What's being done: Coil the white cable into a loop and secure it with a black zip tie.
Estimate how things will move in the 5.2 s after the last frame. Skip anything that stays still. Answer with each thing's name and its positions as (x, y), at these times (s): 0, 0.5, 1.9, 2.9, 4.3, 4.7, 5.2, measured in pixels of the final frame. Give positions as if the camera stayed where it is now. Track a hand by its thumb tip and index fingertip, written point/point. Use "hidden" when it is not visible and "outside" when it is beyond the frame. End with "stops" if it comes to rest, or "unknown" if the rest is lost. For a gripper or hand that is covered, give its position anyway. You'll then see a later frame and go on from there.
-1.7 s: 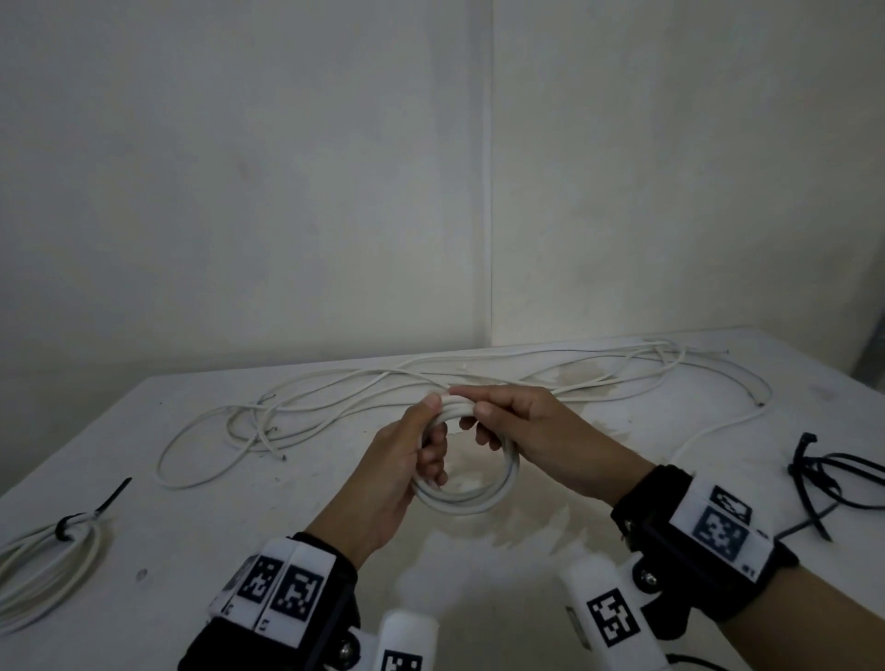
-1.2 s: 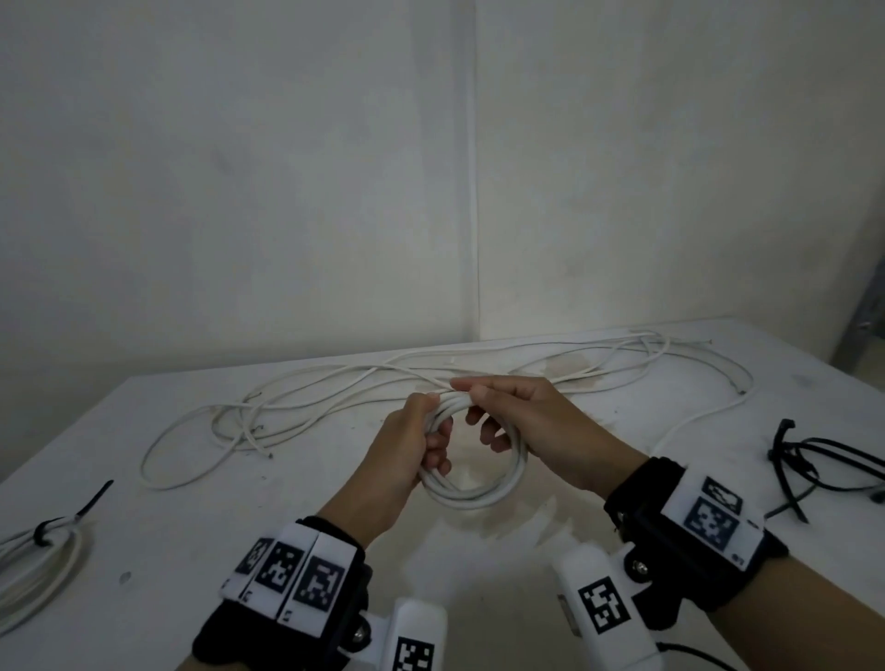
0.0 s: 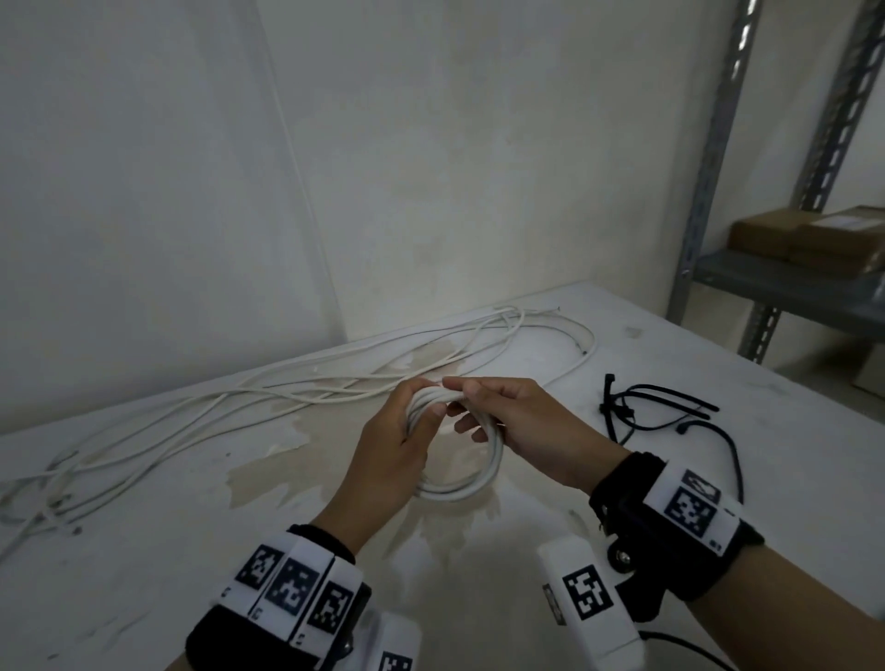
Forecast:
white cable: (459, 490) (477, 481) (322, 509) (296, 528) (294, 531) (275, 539) (292, 554)
black zip tie: (727, 440) (734, 457) (297, 443) (246, 443) (253, 439) (229, 420) (252, 438)
left hand: (444, 397)/(451, 390) (457, 395)/(462, 385) (297, 419)/(273, 387) (274, 425)/(282, 415) (261, 418)/(280, 427) (244, 424)/(269, 420) (265, 426)/(281, 425)
right hand: (461, 381)/(434, 381) (679, 411)/(696, 406) (332, 434)/(353, 424) (274, 439)/(281, 472) (266, 424)/(270, 455) (252, 435)/(252, 451) (251, 401)/(233, 411)

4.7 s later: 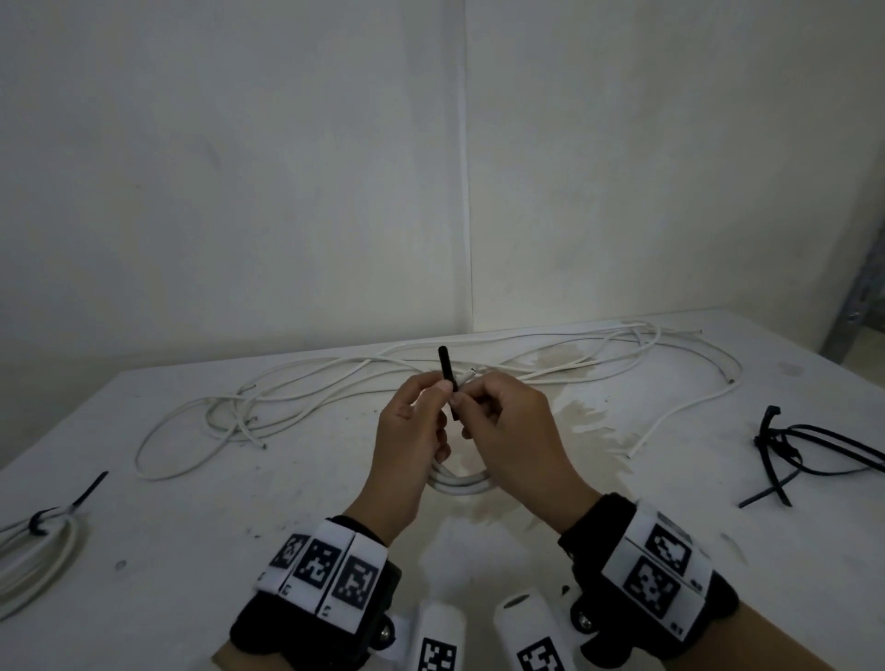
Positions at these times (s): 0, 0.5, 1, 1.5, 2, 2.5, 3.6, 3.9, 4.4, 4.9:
white cable: (460, 484) (474, 500) (491, 520) (491, 509) (469, 507) (422, 498) (88, 553) (42, 589) (33, 558) (33, 558)
black zip tie: (448, 374) (470, 392) (487, 386) (496, 361) (481, 347) (440, 358) (129, 437) (91, 475) (97, 480) (97, 480)
left hand: (442, 382)/(464, 382) (461, 386)/(477, 388) (482, 399)/(494, 406) (488, 390)/(495, 398) (469, 386)/(474, 398) (387, 415)/(408, 409) (64, 495)/(80, 507) (16, 517)/(30, 532) (26, 493)/(28, 488) (228, 417)/(222, 421)
right hand: (452, 391)/(452, 405) (465, 361)/(456, 366) (482, 340)/(486, 362) (475, 342)/(482, 360) (465, 337)/(463, 355) (435, 375)/(416, 400) (231, 462)/(252, 419) (230, 462)/(249, 429) (271, 443)/(283, 423) (387, 392)/(400, 374)

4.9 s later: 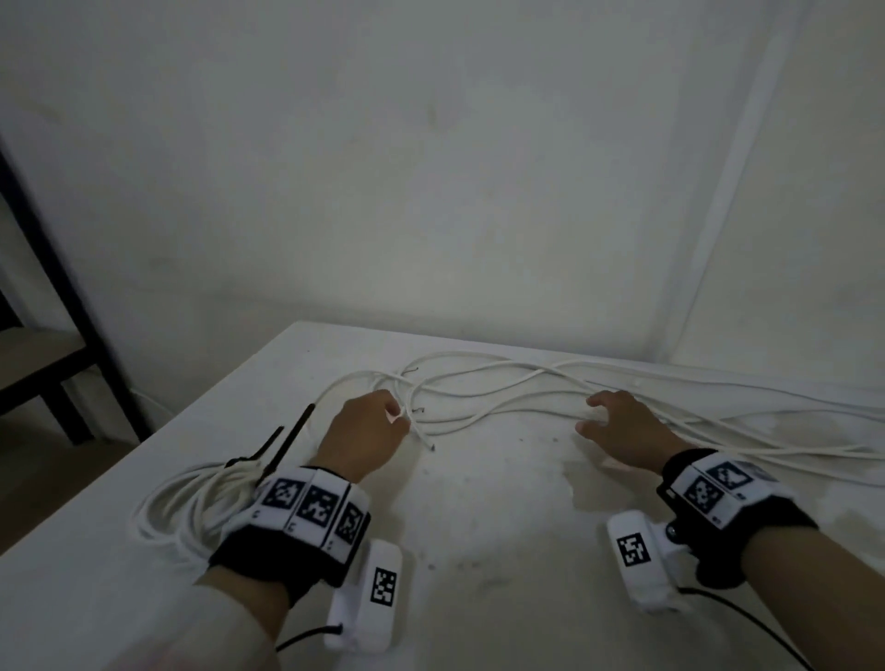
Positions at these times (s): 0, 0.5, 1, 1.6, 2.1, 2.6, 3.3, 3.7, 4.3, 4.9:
white cable: (532, 368) (518, 365) (560, 348) (668, 457) (717, 462) (726, 517) (704, 509) (694, 501) (684, 531) (681, 512)
left hand: (405, 411)/(396, 411) (412, 417)/(400, 417) (457, 346)/(473, 350) (627, 431)/(654, 476) (721, 463)/(740, 515) (758, 442)/(762, 506) (721, 422)/(713, 473) (631, 456)/(661, 474) (671, 488)/(659, 493) (663, 451)/(646, 465)
right hand: (574, 423)/(586, 402) (622, 424)/(613, 406) (668, 398)/(654, 386) (723, 433)/(705, 443) (791, 419)/(764, 443) (786, 430)/(766, 451) (756, 438)/(749, 473) (758, 444)/(756, 479) (750, 461)/(742, 499) (741, 463)/(762, 505)

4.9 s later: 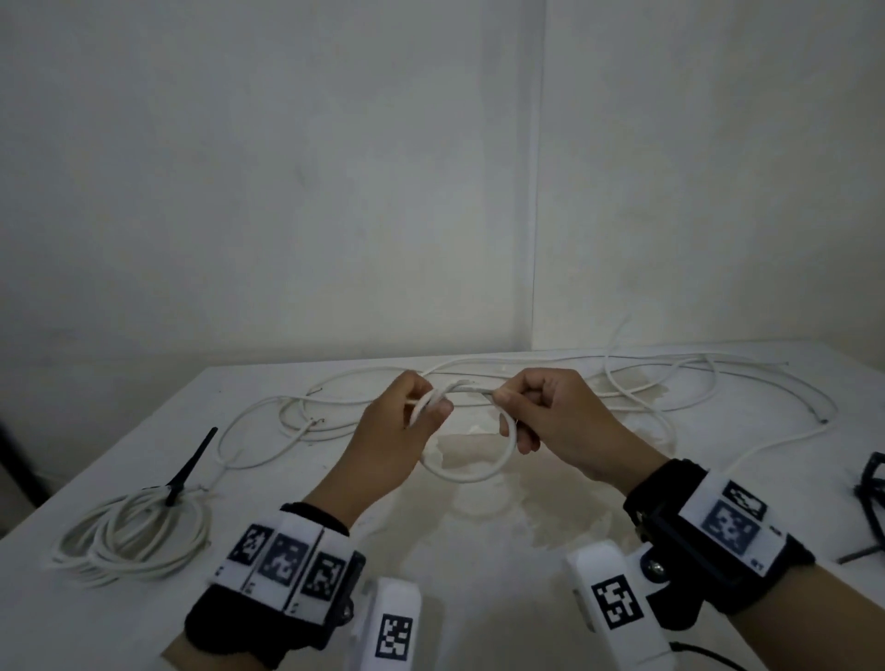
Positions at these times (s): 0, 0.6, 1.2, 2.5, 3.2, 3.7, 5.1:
white cable: (466, 432) (474, 426) (476, 403) (435, 370) (468, 451) (465, 423) (459, 391)
left hand: (447, 392)/(434, 403) (439, 382)/(439, 433) (432, 372)/(452, 401) (395, 366)/(410, 399) (442, 389)/(450, 425) (421, 365)/(424, 401) (431, 378)/(435, 413)
right hand: (491, 390)/(499, 411) (505, 380)/(506, 402) (505, 357)/(506, 375) (425, 427)/(427, 434) (465, 383)/(472, 377) (490, 357)/(483, 362) (423, 459)/(431, 465)

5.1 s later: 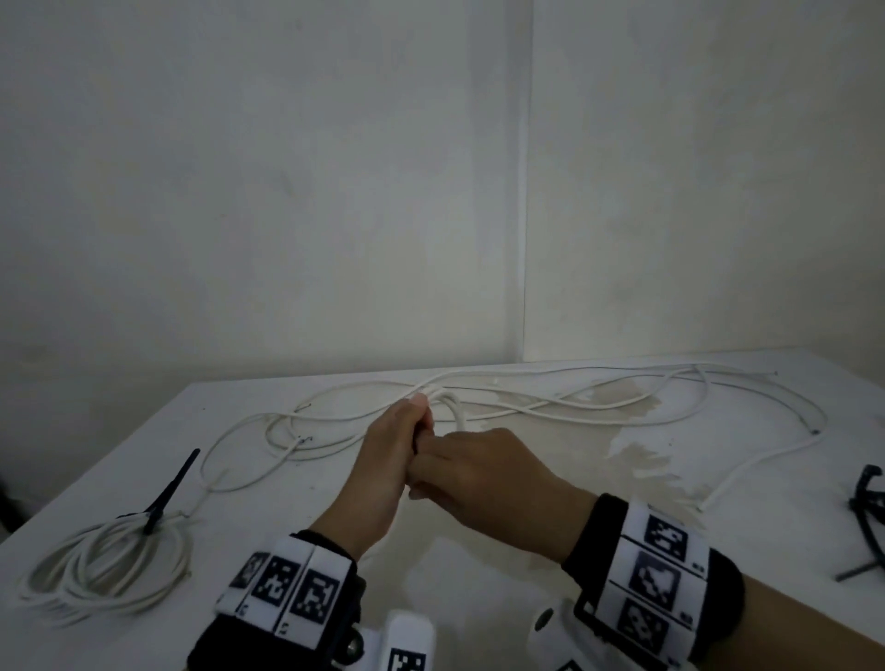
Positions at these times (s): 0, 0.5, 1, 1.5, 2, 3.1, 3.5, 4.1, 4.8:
white cable: (451, 411) (471, 470) (475, 511) (478, 507) (478, 506) (460, 405) (467, 406) (463, 413) (469, 502)
left hand: (422, 397)/(427, 435) (439, 410)/(453, 449) (443, 391)/(446, 434) (445, 400)/(449, 440) (457, 402)/(452, 441) (424, 393)/(425, 432) (436, 395)/(435, 431) (413, 387)/(421, 417) (426, 389)/(459, 437)
right hand: (415, 484)/(423, 489) (469, 395)/(465, 390) (475, 383)/(476, 415) (471, 393)/(470, 412) (468, 390)/(469, 415) (457, 424)/(454, 423) (468, 462)/(469, 394) (484, 489)/(480, 416) (478, 411)/(468, 412)

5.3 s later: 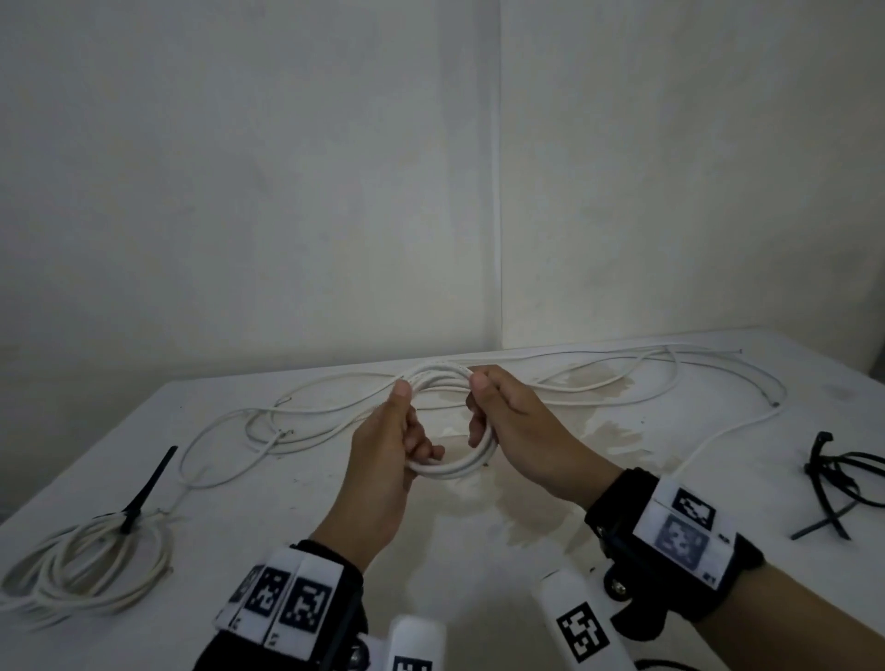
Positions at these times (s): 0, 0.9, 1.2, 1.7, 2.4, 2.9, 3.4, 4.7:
white cable: (451, 466) (453, 485) (469, 496) (526, 504) (673, 504) (674, 498) (659, 492) (505, 480)
black zip tie: hidden hidden hidden outside outside (859, 459) (832, 454) (526, 429)
pile of black zip ties: (830, 475) (830, 475) (830, 475) (830, 475) (830, 475) (830, 475) (809, 474) (861, 486)
left hand: (405, 384)/(418, 426) (402, 381)/(424, 430) (426, 407)/(460, 439) (504, 395)/(509, 433) (650, 409)/(664, 419) (643, 415)/(660, 427) (629, 413)/(642, 424) (478, 402)/(474, 381)
right hand: (468, 372)/(466, 403) (484, 374)/(461, 418) (479, 386)/(450, 393) (529, 388)/(507, 401) (688, 396)/(656, 394) (852, 457)/(856, 456) (834, 464)/(839, 459) (527, 436)/(538, 402)

